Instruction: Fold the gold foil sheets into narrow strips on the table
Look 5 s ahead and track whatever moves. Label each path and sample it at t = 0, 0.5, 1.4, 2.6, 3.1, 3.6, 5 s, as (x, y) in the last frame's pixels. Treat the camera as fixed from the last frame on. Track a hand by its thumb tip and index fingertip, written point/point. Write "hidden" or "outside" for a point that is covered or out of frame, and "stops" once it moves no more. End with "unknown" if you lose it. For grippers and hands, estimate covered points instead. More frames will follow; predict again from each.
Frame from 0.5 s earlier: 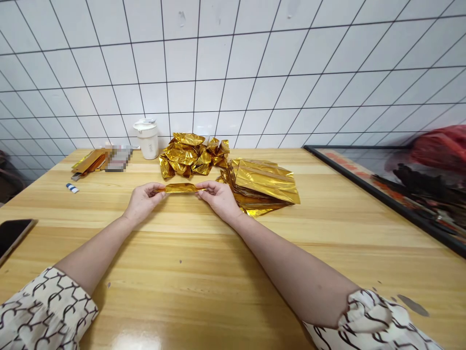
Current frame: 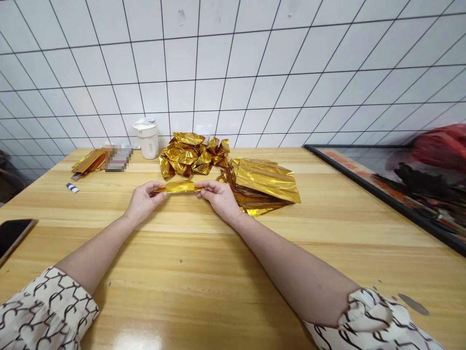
folded gold foil piece: (180, 187) (177, 186) (180, 190) (179, 196) (179, 196) (180, 198) (217, 150)
right hand: (200, 192)/(193, 187) (198, 192)/(192, 187) (194, 192)/(191, 188) (194, 193)/(186, 190) (193, 193)/(186, 191) (192, 194)/(184, 192) (221, 160)/(225, 162)

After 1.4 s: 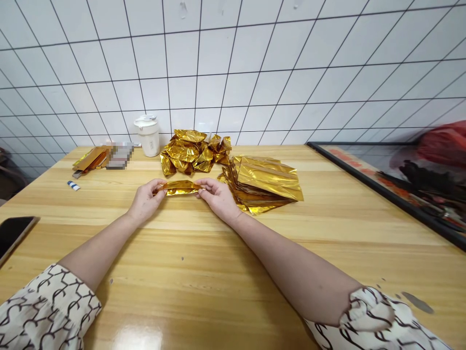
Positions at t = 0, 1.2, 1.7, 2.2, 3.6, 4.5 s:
folded gold foil piece: (181, 188) (180, 194) (180, 194) (181, 196) (219, 147) (210, 136)
gold foil sheet: (269, 177) (269, 177) (269, 177) (269, 177) (269, 177) (257, 169)
left hand: (165, 190)/(168, 186) (166, 189)/(174, 186) (167, 189)/(174, 186) (167, 190)/(175, 187) (173, 189)/(174, 182) (175, 190)/(176, 185)
right hand: (196, 190)/(193, 186) (196, 191)/(187, 188) (194, 191)/(187, 189) (194, 192)/(186, 190) (223, 158)/(227, 160) (252, 183)/(250, 176)

